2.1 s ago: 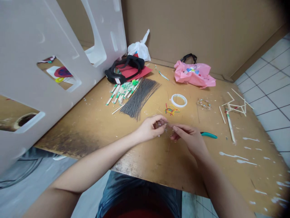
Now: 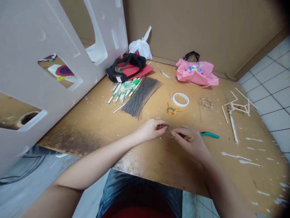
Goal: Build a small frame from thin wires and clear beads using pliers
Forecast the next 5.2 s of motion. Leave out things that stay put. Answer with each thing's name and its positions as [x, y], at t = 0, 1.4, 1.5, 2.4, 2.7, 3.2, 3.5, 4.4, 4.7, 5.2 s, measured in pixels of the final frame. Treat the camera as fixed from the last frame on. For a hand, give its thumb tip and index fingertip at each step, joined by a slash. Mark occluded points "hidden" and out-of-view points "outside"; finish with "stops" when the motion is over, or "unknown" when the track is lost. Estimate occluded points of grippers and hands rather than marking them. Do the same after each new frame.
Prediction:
left hand: [167, 128]/[170, 128] [170, 124]/[169, 129] [170, 124]/[170, 128] [171, 129]/[171, 130] [166, 130]/[168, 132] [167, 131]/[169, 134] [172, 124]/[170, 127] [170, 120]/[170, 124] [171, 121]/[170, 123] [167, 117]/[169, 119]
right hand: [173, 133]/[170, 137] [176, 126]/[176, 126] [177, 126]/[176, 127] [178, 133]/[173, 131] [177, 132]/[172, 129] [176, 132]/[171, 130] [174, 131]/[172, 131] [171, 131]/[170, 132] [170, 130]/[168, 130] [173, 130]/[169, 124]

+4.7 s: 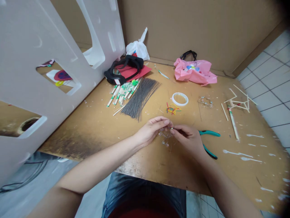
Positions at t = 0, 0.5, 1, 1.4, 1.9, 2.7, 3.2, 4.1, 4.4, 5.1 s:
wire frame with clear beads: [166, 134] [165, 131] [165, 131] [166, 134] [165, 135] [166, 141] [165, 141] [163, 139] [160, 138] [163, 138]
left hand: [170, 122]/[170, 124] [166, 118]/[168, 119] [167, 118]/[169, 120] [168, 120]/[169, 121] [168, 121]/[169, 123] [174, 134]/[171, 130] [171, 134]/[169, 130] [169, 121]/[169, 123] [167, 119]/[168, 122] [173, 132]/[169, 125]
right hand: [171, 131]/[169, 131] [173, 130]/[169, 125] [172, 130]/[168, 127] [172, 129]/[170, 130] [172, 130]/[170, 131] [173, 132]/[170, 134] [172, 132]/[170, 135] [170, 132]/[167, 134] [168, 132]/[164, 134] [171, 133]/[169, 136]

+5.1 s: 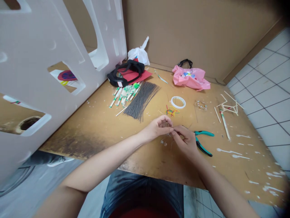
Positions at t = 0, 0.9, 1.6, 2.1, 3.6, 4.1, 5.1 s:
teal-handled pliers: [198, 136] [198, 136] [198, 136] [197, 137] [206, 137] [197, 142] [197, 145]
right hand: [172, 131]/[170, 135] [170, 134]/[167, 135] [171, 133]/[168, 134] [202, 150]/[200, 134] [211, 144]/[201, 136] [208, 152]/[194, 142] [207, 154]/[197, 149]

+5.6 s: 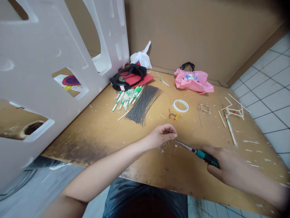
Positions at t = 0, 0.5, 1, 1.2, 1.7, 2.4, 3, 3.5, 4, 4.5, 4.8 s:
wire frame with clear beads: [169, 146] [168, 146] [169, 146] [169, 147] [169, 148] [168, 148] [168, 149] [169, 148] [179, 135] [178, 137] [178, 138]
left hand: [182, 136]/[175, 136] [182, 137]/[175, 137] [182, 137]/[175, 137] [182, 137]/[175, 137] [182, 137]/[175, 137] [182, 138]/[175, 137] [182, 142]/[176, 141] [182, 139]/[176, 139] [178, 133]/[174, 129] [179, 133]/[176, 129] [177, 132]/[174, 130]
right hand: [211, 163]/[198, 155] [212, 163]/[198, 155] [213, 165]/[196, 156] [212, 164]/[196, 155] [212, 165]/[198, 159] [210, 165]/[197, 158] [211, 168]/[200, 161] [210, 167]/[200, 161] [205, 162]/[199, 159] [202, 162]/[196, 158] [198, 162]/[193, 157]

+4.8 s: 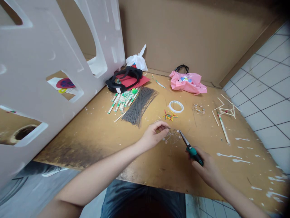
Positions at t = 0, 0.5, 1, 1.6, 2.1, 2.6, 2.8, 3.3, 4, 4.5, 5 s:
wire frame with clear beads: [172, 137] [170, 138] [170, 140] [172, 143] [171, 142] [170, 144] [171, 145] [171, 145] [172, 144] [173, 140] [173, 136]
teal-handled pliers: [192, 151] [190, 151] [196, 150] [192, 148] [192, 150] [194, 151] [194, 151] [195, 150] [195, 151] [191, 142] [194, 139]
left hand: [171, 131]/[169, 129] [171, 131]/[167, 130] [168, 134]/[168, 133] [169, 137]/[170, 137] [169, 138]/[171, 138] [169, 138]/[171, 139] [169, 138]/[171, 139] [169, 139]/[171, 140] [168, 137]/[169, 138] [172, 134]/[170, 131] [171, 131]/[167, 130]
right hand: [193, 160]/[188, 156] [192, 161]/[186, 154] [201, 160]/[192, 151] [198, 156]/[191, 149] [194, 157]/[193, 146] [196, 157]/[196, 146] [196, 156]/[197, 146] [197, 155]/[199, 146] [199, 158]/[199, 147] [192, 146]/[195, 138] [188, 140]/[185, 136]

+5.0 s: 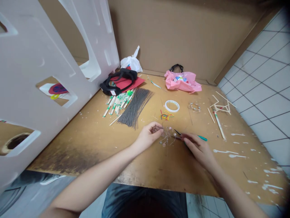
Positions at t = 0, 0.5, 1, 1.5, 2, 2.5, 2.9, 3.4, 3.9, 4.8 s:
wire frame with clear beads: [168, 136] [166, 135] [165, 139] [166, 140] [166, 140] [165, 142] [166, 140] [166, 138] [168, 139] [166, 143]
teal-handled pliers: [188, 137] [193, 134] stops
left hand: [166, 131]/[162, 130] [167, 136]/[164, 130] [160, 137]/[163, 133] [161, 138]/[163, 135] [166, 135]/[166, 133] [167, 134]/[163, 133] [166, 133]/[162, 133] [165, 129]/[164, 130] [168, 133]/[164, 129] [164, 137]/[164, 130]
right hand: [184, 139]/[181, 135] [171, 135]/[169, 131] [169, 140]/[168, 135] [170, 142]/[167, 135] [170, 137]/[170, 134] [168, 136]/[167, 137] [169, 137]/[168, 133] [171, 135]/[168, 133] [169, 136]/[169, 134] [169, 139]/[170, 138]

